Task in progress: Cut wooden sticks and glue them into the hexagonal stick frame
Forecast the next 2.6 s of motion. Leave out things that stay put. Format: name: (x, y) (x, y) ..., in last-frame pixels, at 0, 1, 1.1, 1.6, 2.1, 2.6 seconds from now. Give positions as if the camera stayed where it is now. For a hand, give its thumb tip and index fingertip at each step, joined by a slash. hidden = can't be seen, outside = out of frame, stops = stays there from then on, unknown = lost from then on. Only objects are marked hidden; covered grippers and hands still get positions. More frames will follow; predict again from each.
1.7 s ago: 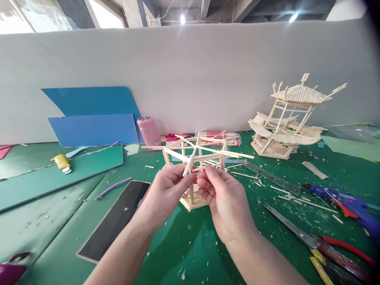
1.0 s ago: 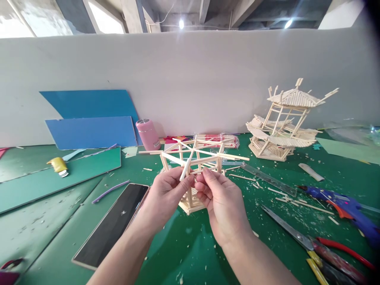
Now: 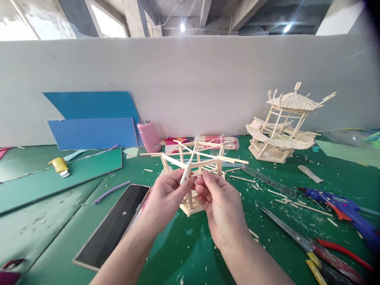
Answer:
hexagonal wooden stick frame: (193, 171) (196, 172) (197, 172) (197, 173) (199, 171) (203, 174)
short wooden stick: (195, 176) (197, 188) (198, 189) (200, 190) (201, 190) (229, 236)
left hand: (198, 178)/(202, 182) (204, 191)/(208, 195) (203, 194)/(207, 195) (205, 200)/(205, 196) (205, 199)/(206, 195) (229, 240)/(234, 247)
right hand: (203, 170)/(202, 177) (206, 183)/(206, 189) (206, 184)/(207, 190) (209, 184)/(207, 193) (206, 184)/(203, 194) (228, 234)/(217, 237)

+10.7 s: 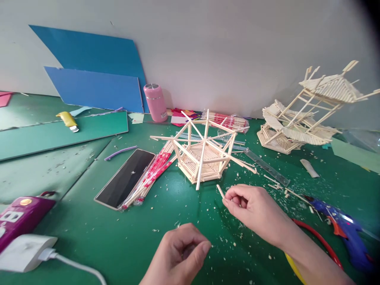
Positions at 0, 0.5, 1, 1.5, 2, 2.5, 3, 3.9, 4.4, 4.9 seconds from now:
short wooden stick: (222, 194) (216, 199) (214, 200) (233, 194) (210, 174) (206, 165) (206, 157) (207, 147) (204, 146) hidden
left hand: (211, 239)/(212, 261) (196, 237)/(198, 248) (193, 233)/(196, 245) (185, 204)/(189, 205) (196, 179)/(198, 170) (203, 174)/(202, 182) (202, 166)/(200, 175) (204, 158)/(202, 168) (203, 155)/(199, 168) (199, 144)/(198, 157)
right hand: (226, 200)/(231, 210) (218, 201)/(216, 206) (217, 201)/(218, 212) (236, 194)/(236, 202) (217, 173)/(213, 177) (213, 166)/(208, 168) (213, 157)/(209, 159) (215, 145)/(213, 149) (211, 145)/(207, 148) (228, 156)/(225, 174)

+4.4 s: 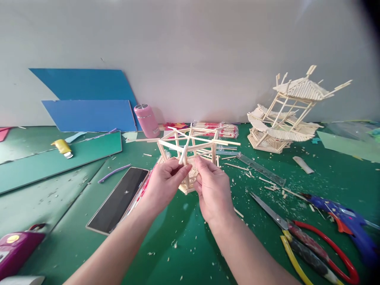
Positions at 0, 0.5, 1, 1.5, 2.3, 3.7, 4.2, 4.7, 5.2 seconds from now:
left hand: (191, 166)/(189, 180) (185, 156)/(187, 169) (182, 155)/(185, 169) (184, 154)/(187, 167) (182, 154)/(182, 170) (181, 153)/(182, 168) (182, 155)/(180, 168) (184, 155)/(182, 169) (185, 155)/(182, 170)
right hand: (196, 156)/(193, 159) (209, 165)/(208, 183) unknown

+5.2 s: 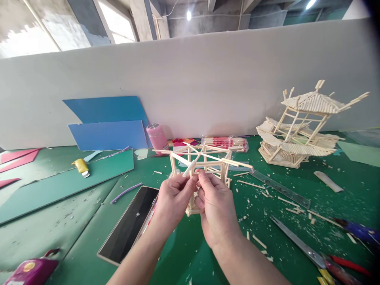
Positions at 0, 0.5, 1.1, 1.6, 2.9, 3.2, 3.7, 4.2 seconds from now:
left hand: (199, 177)/(197, 193) (198, 176)/(198, 192) (189, 174)/(189, 189) (189, 175)/(190, 186) (192, 191)/(190, 184) (208, 204)/(210, 202) (206, 185)/(212, 194) (208, 188)/(213, 200)
right hand: (198, 170)/(199, 177) (197, 171)/(196, 179) (217, 183)/(216, 178) (211, 176)/(209, 179) (219, 177)/(217, 180) (216, 180)/(214, 182) (211, 192)/(209, 195) (211, 197)/(208, 195)

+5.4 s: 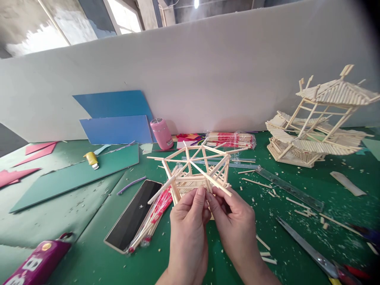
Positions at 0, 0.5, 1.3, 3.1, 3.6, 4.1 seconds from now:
hexagonal wooden stick frame: (197, 181) (197, 181) (201, 180) (208, 179) (207, 183) (209, 187)
left hand: (209, 187)/(213, 195) (209, 189)/(212, 193) (207, 204)/(206, 196) (213, 192)/(208, 210) (211, 200)/(203, 220) (212, 219)/(212, 240)
right hand: (210, 197)/(206, 193) (211, 197)/(206, 192) (224, 186)/(221, 183) (237, 205)/(239, 197) unknown

